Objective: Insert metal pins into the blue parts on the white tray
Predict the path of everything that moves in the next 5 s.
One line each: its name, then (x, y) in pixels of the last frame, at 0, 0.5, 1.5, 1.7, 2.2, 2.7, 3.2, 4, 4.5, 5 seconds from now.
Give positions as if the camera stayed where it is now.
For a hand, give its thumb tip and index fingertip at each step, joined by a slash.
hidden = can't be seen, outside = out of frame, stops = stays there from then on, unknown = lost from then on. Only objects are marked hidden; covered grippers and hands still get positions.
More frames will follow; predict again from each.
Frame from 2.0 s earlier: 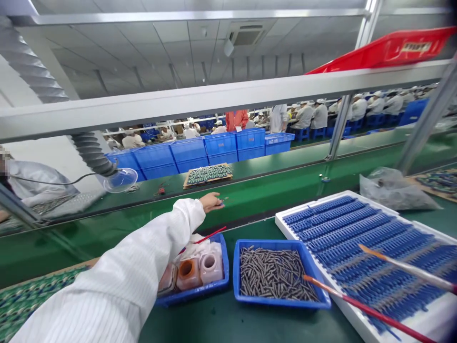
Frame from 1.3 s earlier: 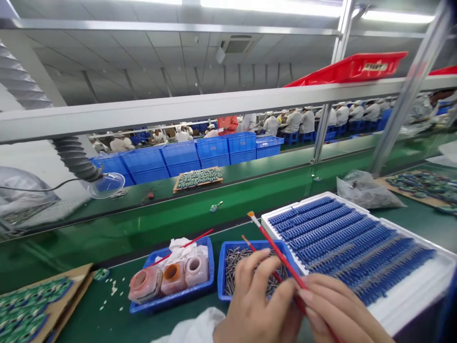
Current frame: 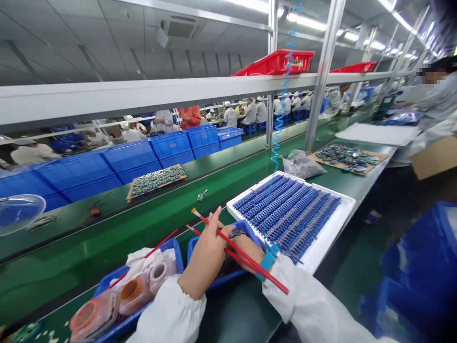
pair of red-handled brushes: (232, 248) (244, 245) (244, 255) (243, 257) (236, 259) (229, 266) (243, 253) (231, 239) (245, 253) (246, 253)
left hand: (220, 234)/(233, 227) (230, 235)/(242, 225) (236, 234)/(243, 235) (236, 233)/(243, 236) (237, 234)/(242, 241) (237, 230)/(242, 245) (229, 231)/(235, 237) (218, 222)/(223, 226) (230, 234)/(236, 227) (232, 234)/(237, 231)

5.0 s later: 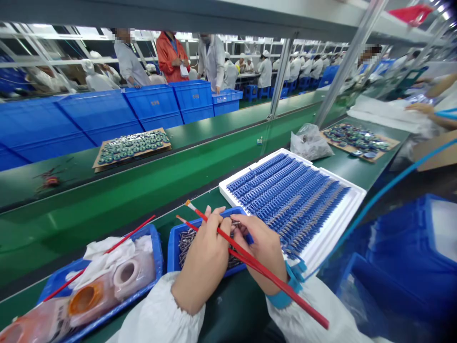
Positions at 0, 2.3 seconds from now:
pair of red-handled brushes: (243, 256) (239, 226)
handful of metal pins: (234, 225) (254, 219)
left hand: (225, 230)/(232, 225) (248, 215)/(247, 222)
right hand: (244, 228)/(231, 221) (303, 193)/(301, 193)

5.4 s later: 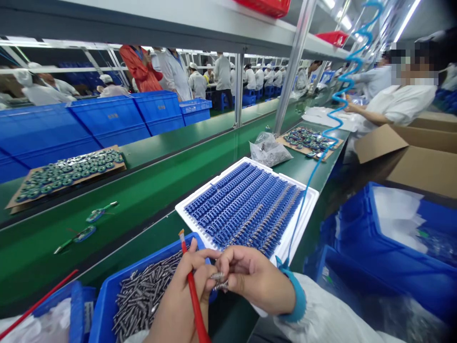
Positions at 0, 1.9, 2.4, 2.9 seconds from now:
handful of metal pins: (219, 280) (265, 203) (264, 204) hidden
right hand: (225, 281)/(226, 278) (266, 201)/(265, 202) (262, 202)/(264, 203) (227, 244)/(224, 196)

